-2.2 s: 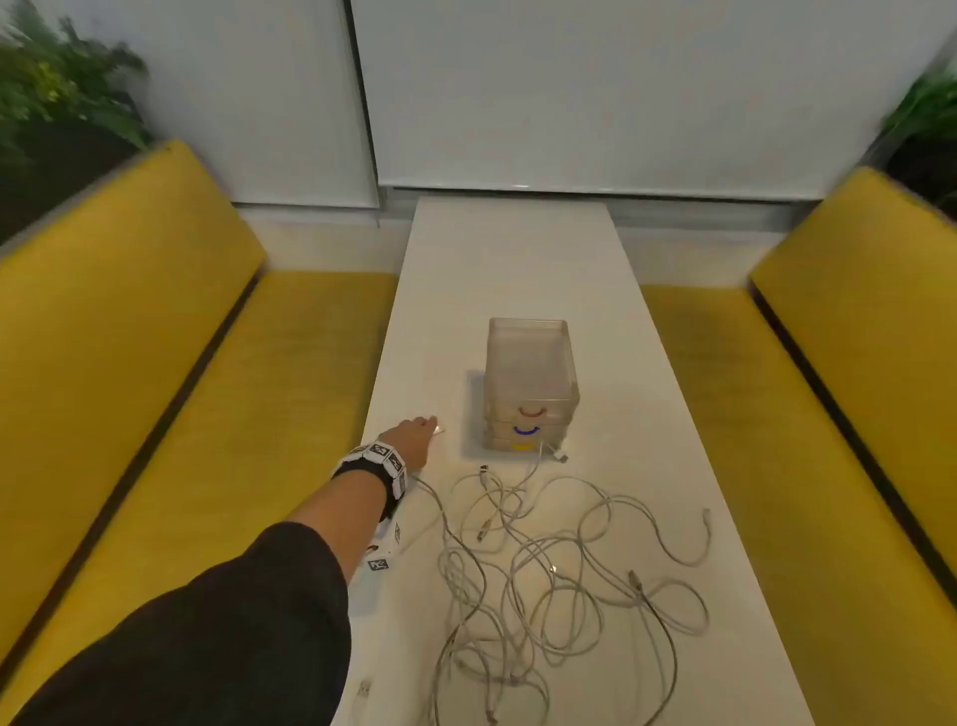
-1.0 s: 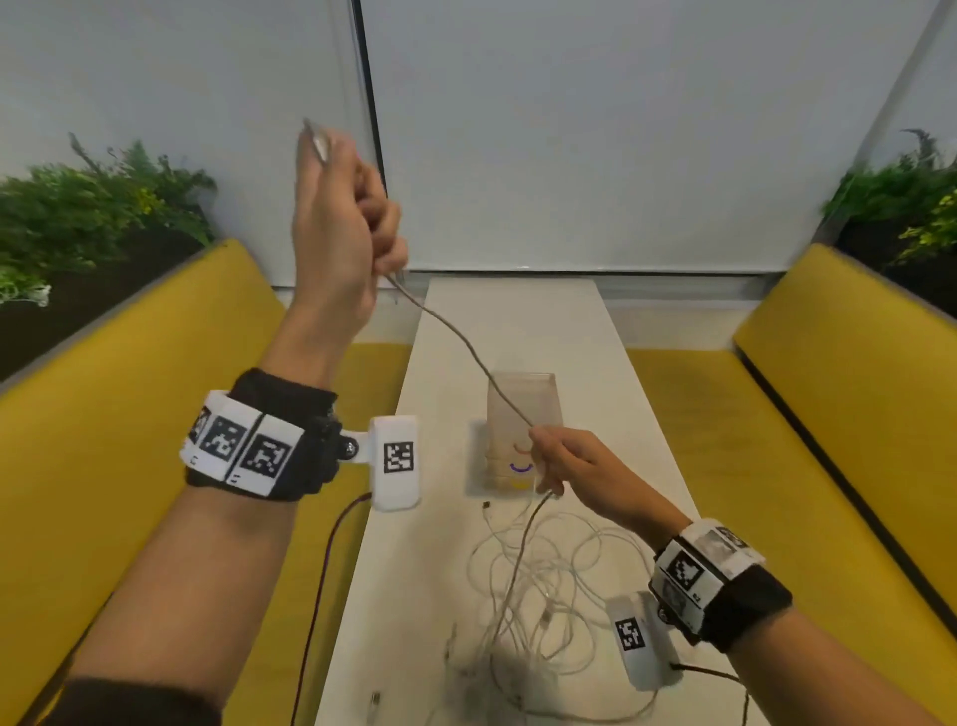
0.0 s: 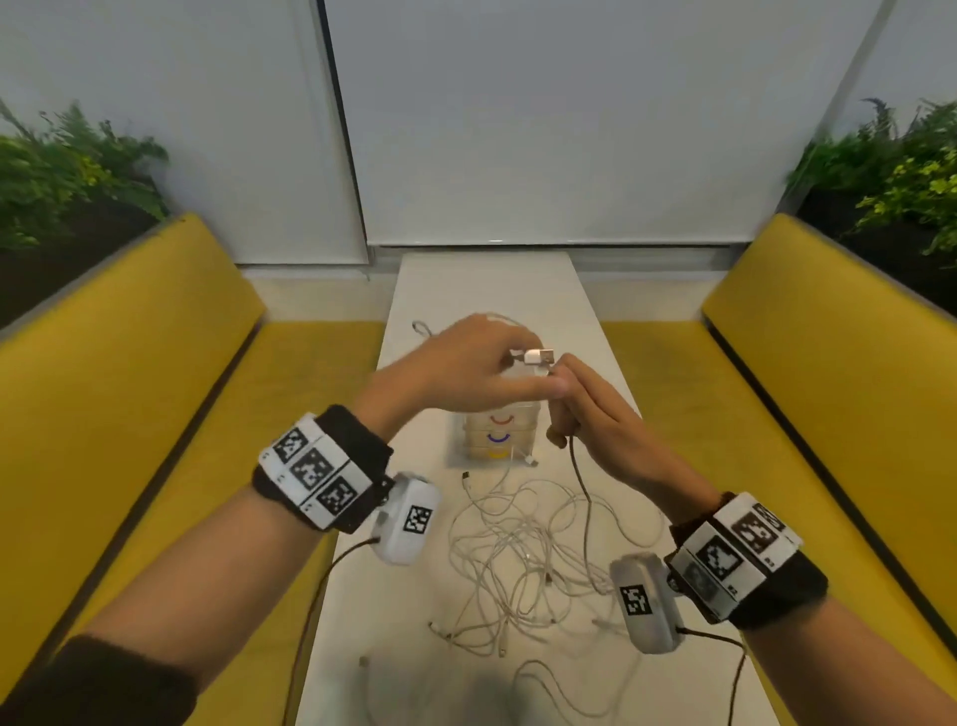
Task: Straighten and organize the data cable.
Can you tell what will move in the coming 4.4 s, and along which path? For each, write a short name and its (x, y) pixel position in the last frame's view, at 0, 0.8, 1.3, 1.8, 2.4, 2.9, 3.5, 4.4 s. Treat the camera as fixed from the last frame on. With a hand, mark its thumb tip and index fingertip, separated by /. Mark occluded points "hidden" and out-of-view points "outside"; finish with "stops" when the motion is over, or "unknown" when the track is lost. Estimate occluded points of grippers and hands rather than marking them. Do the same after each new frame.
grey data cable: (585, 501) (446, 487) (420, 566) (381, 657) (420, 614) (424, 584) (397, 622) (375, 605)
white data cable: hidden hidden hidden (486, 527) (490, 430) (543, 430) (535, 439) (508, 366)
left hand: (568, 383)/(537, 378) (437, 295)/(421, 309) (441, 346)/(435, 370) (426, 401)/(424, 410) (480, 336)/(478, 353) (431, 235)/(449, 253) (540, 334)/(517, 349) (456, 263)/(427, 218)
right hand: (555, 372)/(551, 404) (563, 592)/(568, 617) (511, 473)/(501, 474) (464, 478)/(477, 488) (479, 346)/(481, 338) (502, 351)/(505, 344) (512, 361)/(513, 392) (576, 401)/(590, 425)

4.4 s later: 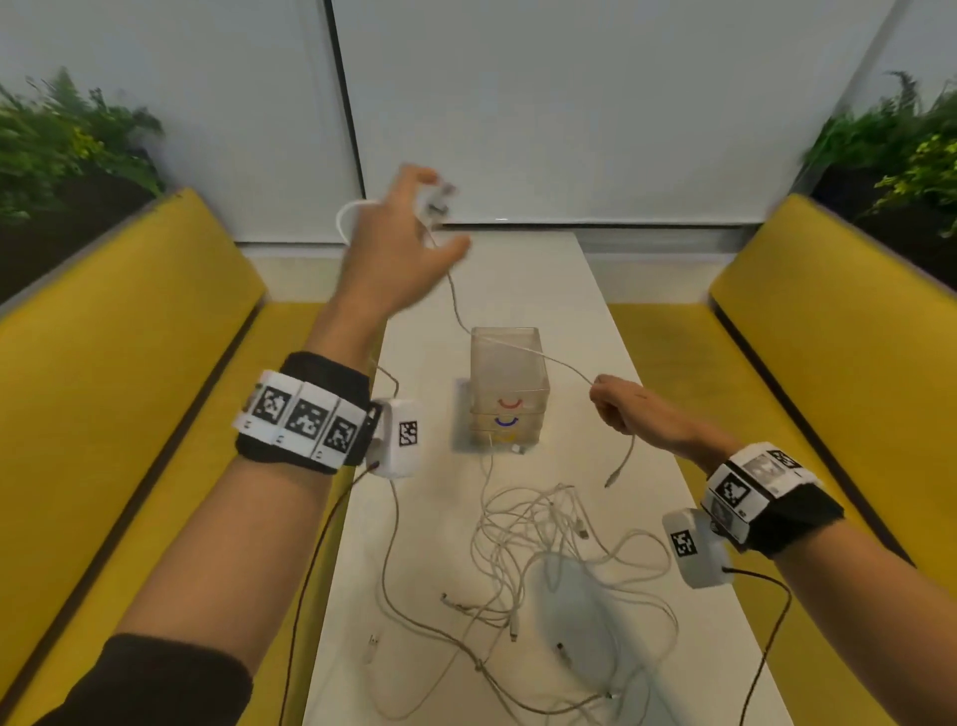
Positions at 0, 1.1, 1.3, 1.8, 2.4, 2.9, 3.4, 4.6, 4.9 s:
grey data cable: (389, 591) (371, 595) (369, 596) (373, 613) (395, 622) (405, 605) (386, 590) (417, 541) (426, 513)
white data cable: hidden hidden (490, 471) (477, 438) (527, 456) (532, 456) (543, 449) (476, 325) (462, 325)
left hand: (471, 239)/(441, 191) (432, 361)/(433, 373) (427, 352)/(434, 374) (430, 362)/(420, 373) (501, 334)/(500, 353) (436, 277)/(449, 294) (533, 332)/(517, 363) (287, 177)/(299, 205) (224, 154)/(245, 179)
right hand: (591, 386)/(606, 411) (507, 453)/(499, 441) (487, 436)/(490, 458) (467, 406)/(459, 404) (496, 352)/(482, 362) (497, 370)/(515, 404) (523, 346)/(526, 369) (587, 415)/(598, 447) (596, 462)/(614, 492)

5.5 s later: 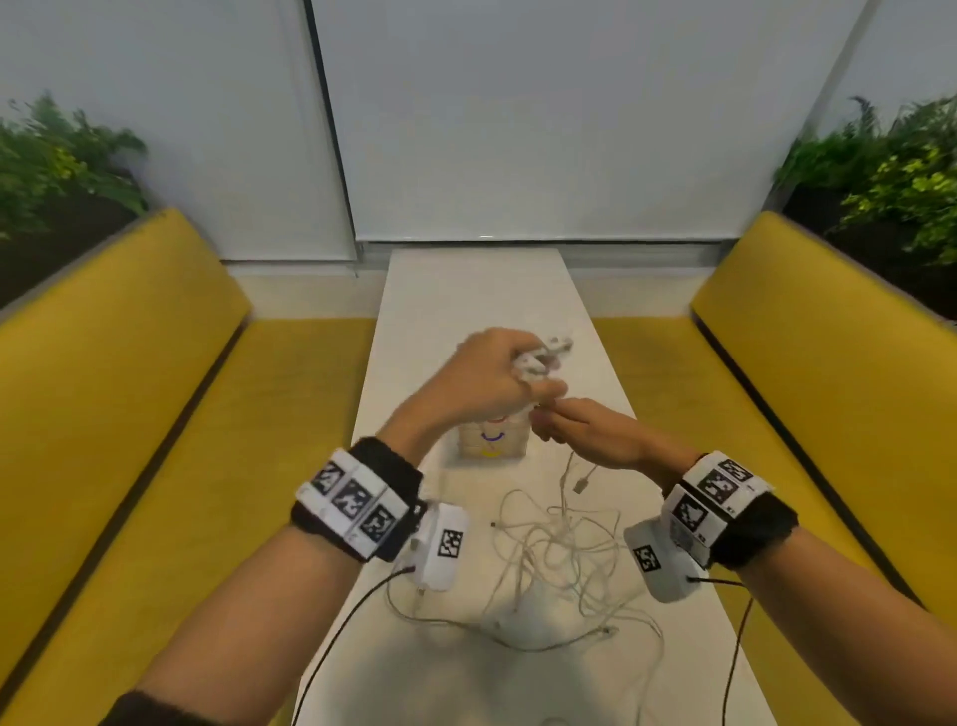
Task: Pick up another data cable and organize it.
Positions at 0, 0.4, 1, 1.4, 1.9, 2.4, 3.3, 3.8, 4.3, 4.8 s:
grey data cable: (411, 617) (393, 582) (420, 559) (400, 596) (399, 601) (390, 614) (374, 571) (450, 482) (497, 486) (499, 491)
white data cable: (565, 472) (552, 377) (541, 390) hidden hidden hidden hidden hidden hidden hidden
white data cable: hidden hidden (567, 474) (567, 474) (550, 474) (542, 485) (438, 344) (558, 386) hidden hidden
white data cable: hidden hidden hidden hidden hidden hidden hidden (568, 500) (568, 500) (542, 512)
left hand: (565, 386)/(552, 381) (507, 327)/(488, 362) (436, 321)/(427, 311) (473, 344)/(459, 350) (479, 353)/(468, 351) (536, 342)/(539, 362) (242, 193)/(272, 212) (506, 308)/(494, 334) (477, 336)/(464, 350) (483, 382)/(472, 394)
right hand: (536, 415)/(544, 439) (563, 389)/(587, 415) (618, 455)/(614, 468) (578, 502)/(597, 503) (589, 472)/(598, 472) (543, 353)/(546, 341) (557, 400)/(560, 413) (588, 440)/(583, 455) (571, 466)/(576, 466) (542, 474)/(550, 475)

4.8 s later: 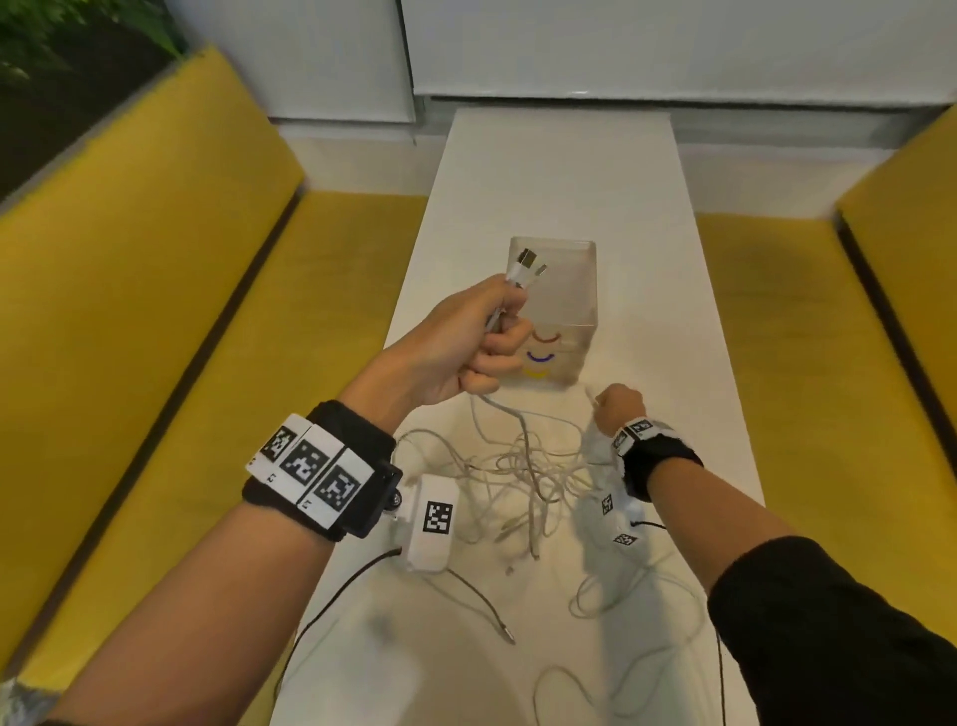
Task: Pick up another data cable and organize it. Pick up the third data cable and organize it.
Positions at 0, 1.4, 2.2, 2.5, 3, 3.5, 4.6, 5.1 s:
grey data cable: (523, 449) (398, 312) (395, 317) (512, 585) (469, 317) (406, 284) (458, 432) (469, 426)
white data cable: (586, 449) (625, 319) (624, 360) (606, 424) (592, 289) (568, 394) hidden hidden
white data cable: hidden hidden hidden hidden hidden hidden (586, 499) (599, 459)
left hand: (522, 301)/(503, 319) outside/(292, 8) outside (636, 282)/(642, 285) (499, 85)/(490, 134) outside/(240, 8) (482, 174)/(463, 215) (485, 192)/(479, 211)
right hand: (594, 405)/(603, 407) (642, 330)/(697, 356) (660, 347)/(687, 394) (611, 303)/(593, 311) (618, 315)/(652, 362) (638, 391)/(665, 450) (597, 390)/(599, 380) (607, 383)/(609, 393)

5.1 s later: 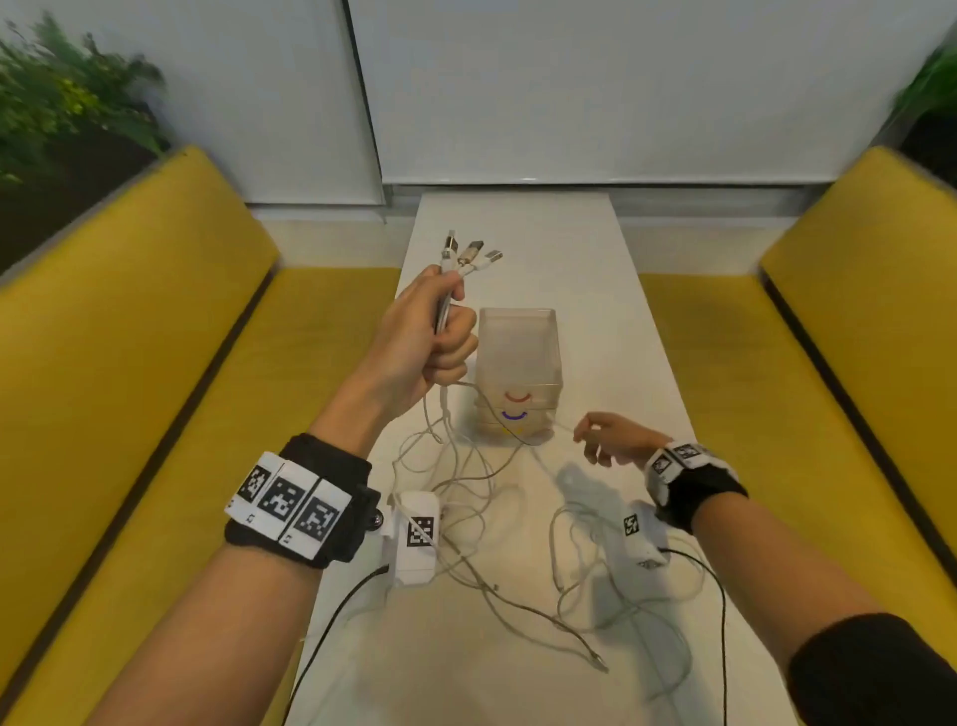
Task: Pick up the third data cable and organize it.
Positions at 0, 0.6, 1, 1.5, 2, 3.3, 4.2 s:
grey data cable: (456, 486) (534, 635) (486, 422) (467, 502) (416, 405) (488, 463) (471, 457)
white data cable: (576, 509) (603, 508) (614, 525) (588, 510) (536, 390) hidden hidden
left hand: (459, 286)/(454, 302) (567, 315)/(554, 321) (405, 226)/(442, 234) (574, 345)/(557, 396) (330, 94)/(350, 127) (447, 274)/(412, 286) (456, 293)/(426, 294)
right hand: (576, 436)/(578, 445) (553, 359)/(544, 359) (555, 413)/(582, 446) (561, 373)/(543, 405) (610, 468)/(662, 501) (641, 527)/(632, 532) (606, 568)/(620, 563)

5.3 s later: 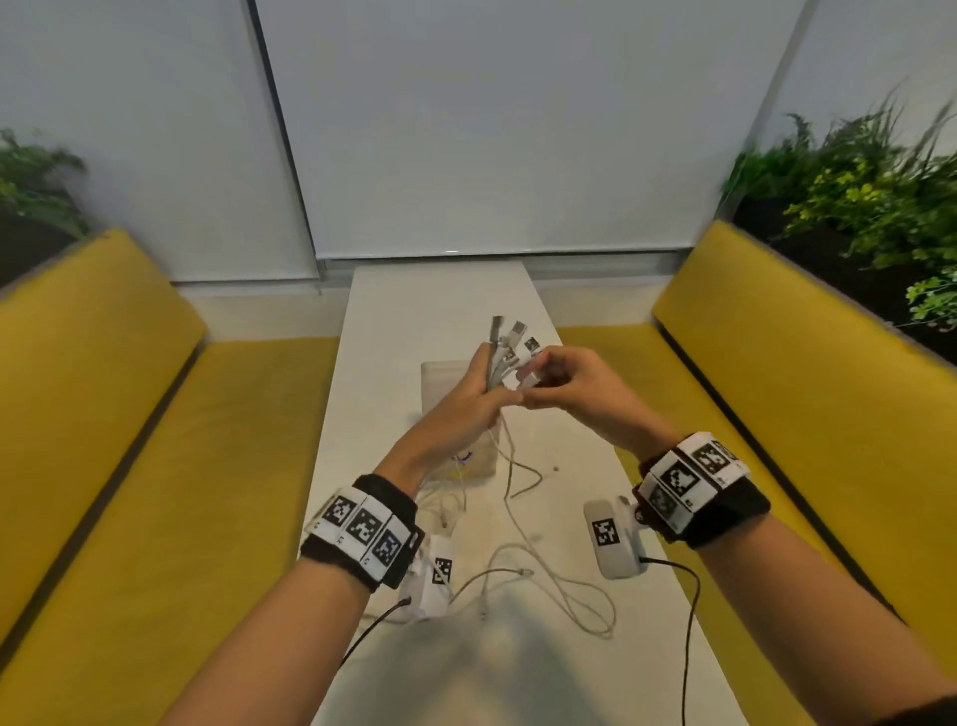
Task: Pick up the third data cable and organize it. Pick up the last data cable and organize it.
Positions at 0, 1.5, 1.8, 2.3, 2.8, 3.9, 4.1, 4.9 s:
grey data cable: (516, 479) (486, 453) (516, 447) (514, 405) (511, 382) (467, 385) (475, 429) (466, 376)
white data cable: (538, 554) (563, 533) hidden hidden hidden hidden hidden hidden
left hand: (521, 388)/(526, 353) (479, 288)/(493, 322) (461, 279)/(467, 325) (398, 227)/(391, 264) (342, 199)/(340, 245) (240, 146)/(237, 200) (367, 208)/(364, 251) (212, 171)/(226, 220)
right hand: (518, 401)/(520, 385) (499, 408)/(499, 310) (474, 423)/(501, 446) (503, 448)/(544, 460) (541, 431)/(582, 443) (562, 510)/(578, 491) (592, 498)/(561, 425) (551, 457)/(584, 460)

